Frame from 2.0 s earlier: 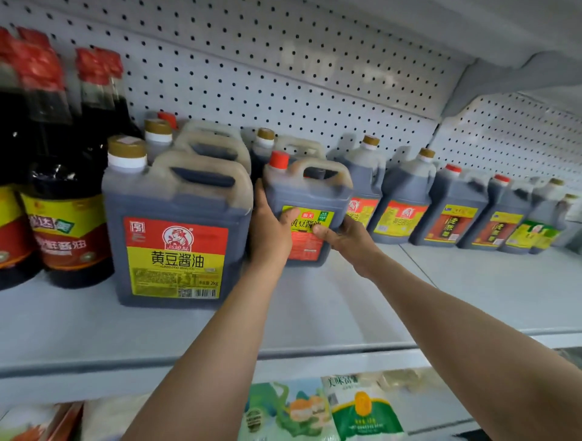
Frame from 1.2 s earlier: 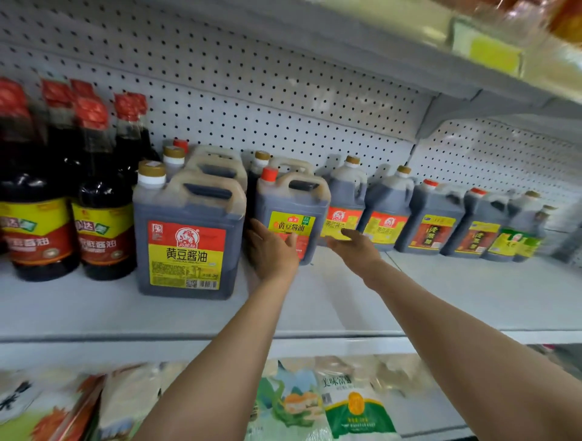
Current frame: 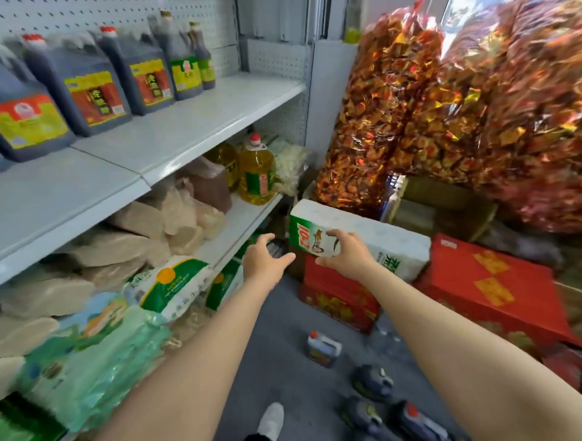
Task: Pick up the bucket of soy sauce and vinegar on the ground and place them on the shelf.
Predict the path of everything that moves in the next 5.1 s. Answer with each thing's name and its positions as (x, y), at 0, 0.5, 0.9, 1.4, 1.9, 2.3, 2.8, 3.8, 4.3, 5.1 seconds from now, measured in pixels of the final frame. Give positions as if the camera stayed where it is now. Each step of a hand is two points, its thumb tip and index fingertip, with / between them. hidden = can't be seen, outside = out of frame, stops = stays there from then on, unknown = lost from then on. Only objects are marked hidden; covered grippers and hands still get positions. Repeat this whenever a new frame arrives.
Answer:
red-capped rectangular soy sauce jug: (323, 348) (323, 348) (323, 348) (323, 348) (324, 345) (321, 348) (301, 358) (187, 166) (1, 132) outside
left hand: (295, 252)/(276, 236) (328, 250)/(320, 238) (325, 288)/(319, 278) (321, 343)/(316, 330) (316, 356)/(311, 334) (315, 354)/(311, 342) (294, 358)/(290, 353) (171, 150)/(162, 157) (3, 144)/outside outside
right hand: (316, 260)/(329, 234) (343, 263)/(357, 248) (345, 304)/(358, 296) (336, 355)/(350, 345) (327, 356)/(336, 343) (324, 360)/(333, 347) (307, 364)/(313, 354) (203, 156)/(207, 151) (40, 133)/(42, 124) (24, 124)/(23, 113)

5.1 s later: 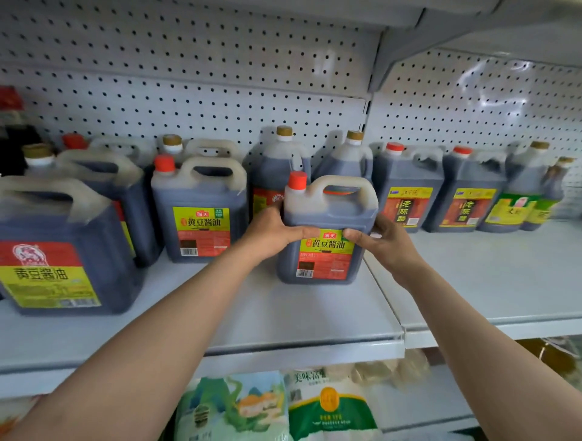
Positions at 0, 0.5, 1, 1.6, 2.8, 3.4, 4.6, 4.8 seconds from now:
red-capped rectangular soy sauce jug: (202, 212) (202, 212) (205, 210) (212, 218) (284, 265) (319, 263) stops
red-capped rectangular soy sauce jug: (327, 232) (320, 214) stops
gold-capped rectangular soy sauce jug: (56, 250) (56, 250) (56, 250) (56, 250) (56, 250) (56, 250) (131, 246) (171, 234)
left hand: (319, 231)/(301, 207) (247, 224)/(221, 212) (205, 212)/(158, 205) (204, 221)/(166, 223) (288, 269)/(237, 270) (293, 274)/(252, 257) (163, 247)/(105, 224) (196, 232)/(144, 213)
right hand: (345, 233)/(350, 219) (272, 193)/(296, 151) (209, 197)/(224, 149) (216, 223)/(212, 158) (299, 265)/(288, 192) (295, 247)/(302, 187) (166, 185)/(174, 177) (206, 174)/(213, 166)

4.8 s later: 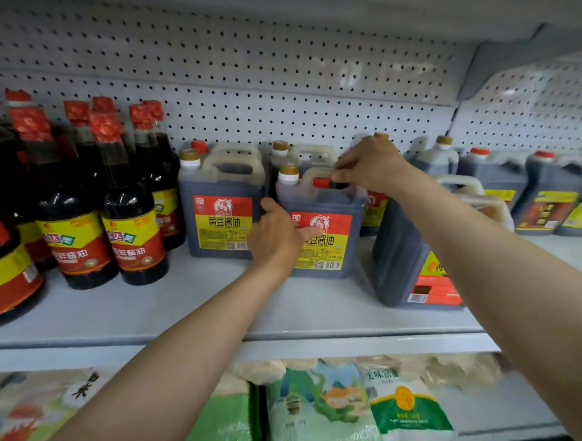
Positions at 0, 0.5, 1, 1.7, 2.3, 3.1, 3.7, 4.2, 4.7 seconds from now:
red-capped rectangular soy sauce jug: (438, 259) (438, 259) (438, 259) (438, 259) (438, 259) (438, 259) (445, 255) (380, 268) (227, 246)
gold-capped rectangular soy sauce jug: (320, 225) (315, 202) (316, 204) (318, 166) stops
gold-capped rectangular soy sauce jug: (224, 205) (224, 205) (224, 205) (224, 211) (308, 230) (328, 227) stops
left hand: (322, 226)/(273, 209) (319, 205)/(272, 187) (300, 206)/(267, 198) (232, 209)/(183, 201) (323, 224)/(262, 207) (440, 253)/(385, 227) (439, 259)/(390, 227) (367, 275)/(325, 237) (217, 260)/(186, 223)
right hand: (334, 174)/(334, 168) (328, 162)/(327, 155) (292, 155)/(298, 141) (229, 166)/(237, 156) (320, 178)/(321, 166) (472, 197)/(489, 166) (465, 273)/(470, 242) (397, 288)/(414, 252) (254, 267)/(283, 228)

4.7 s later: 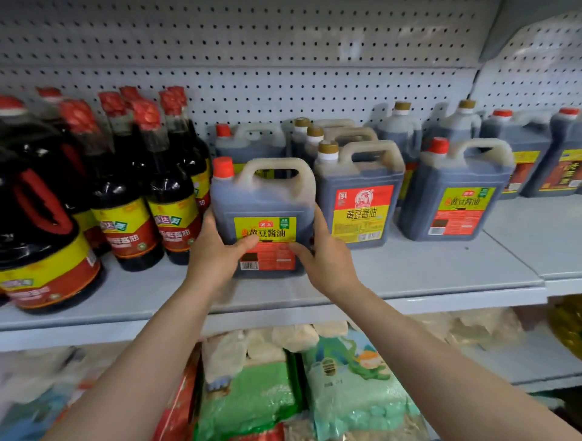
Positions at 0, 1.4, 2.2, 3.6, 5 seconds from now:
red-capped rectangular soy sauce jug: (264, 221) (262, 170) stops
red-capped rectangular soy sauce jug: (457, 193) (457, 193) (460, 190) (259, 225) (239, 244)
left hand: (257, 234)/(224, 202) (405, 154)/(376, 140) (456, 197)/(408, 195) (260, 233)/(213, 238) outside/(452, 353)
right hand: (291, 239)/(314, 201) (433, 156)/(434, 148) (473, 211)/(479, 191) (285, 262)/(309, 215) outside

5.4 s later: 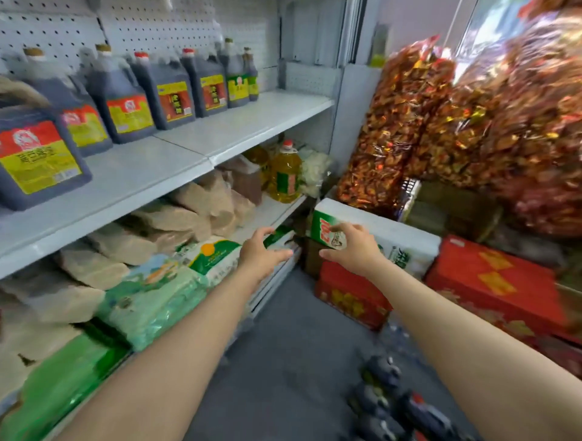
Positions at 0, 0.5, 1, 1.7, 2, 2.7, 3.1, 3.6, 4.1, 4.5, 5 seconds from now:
gold-capped rounded soy sauce jug: hidden outside outside outside outside outside outside (338, 436) (315, 418) (293, 320) (211, 176)
left hand: (295, 251)/(276, 231) (357, 254)/(346, 233) (400, 304)/(393, 282) (440, 369)/(424, 345) (389, 416)/(376, 398) outside/(356, 431) outside/(344, 429) (333, 435)/(331, 421) (315, 403)/(307, 397) (289, 310)/(279, 301) (202, 164)/(190, 160)
right hand: (322, 251)/(334, 230) (380, 260)/(399, 248) (415, 314)/(439, 307) (450, 391)/(467, 387) outside outside outside outside (327, 425)/(327, 421) (304, 317)/(304, 317) (228, 166)/(227, 171)

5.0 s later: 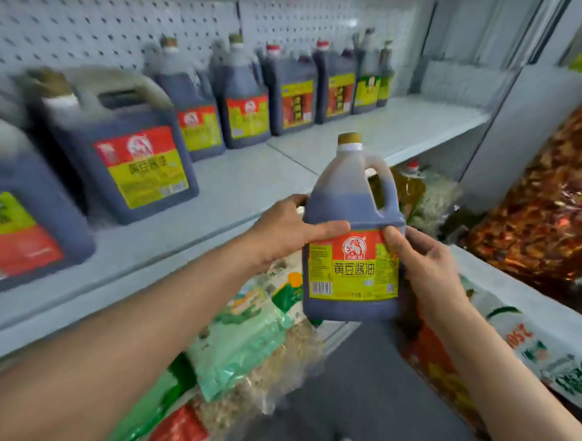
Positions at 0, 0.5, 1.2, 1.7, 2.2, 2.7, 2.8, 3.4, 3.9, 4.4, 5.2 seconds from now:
gold-capped rounded soy sauce jug: (353, 236) (261, 132) (218, 117) (215, 118) (212, 118) (204, 120) (204, 120) hidden hidden hidden hidden
left hand: (349, 221)/(320, 200) (268, 133)/(228, 105) (216, 122)/(183, 92) (206, 125)/(169, 96) (208, 123)/(164, 96) (271, 142)/(235, 111) (297, 171)/(267, 142) outside/(557, 303) outside outside outside
right hand: (383, 227)/(372, 226) (284, 139)/(276, 124) (236, 129)/(229, 115) (231, 127)/(226, 116) (233, 131)/(231, 123) (301, 154)/(314, 141) (329, 183)/(347, 165) outside outside outside outside

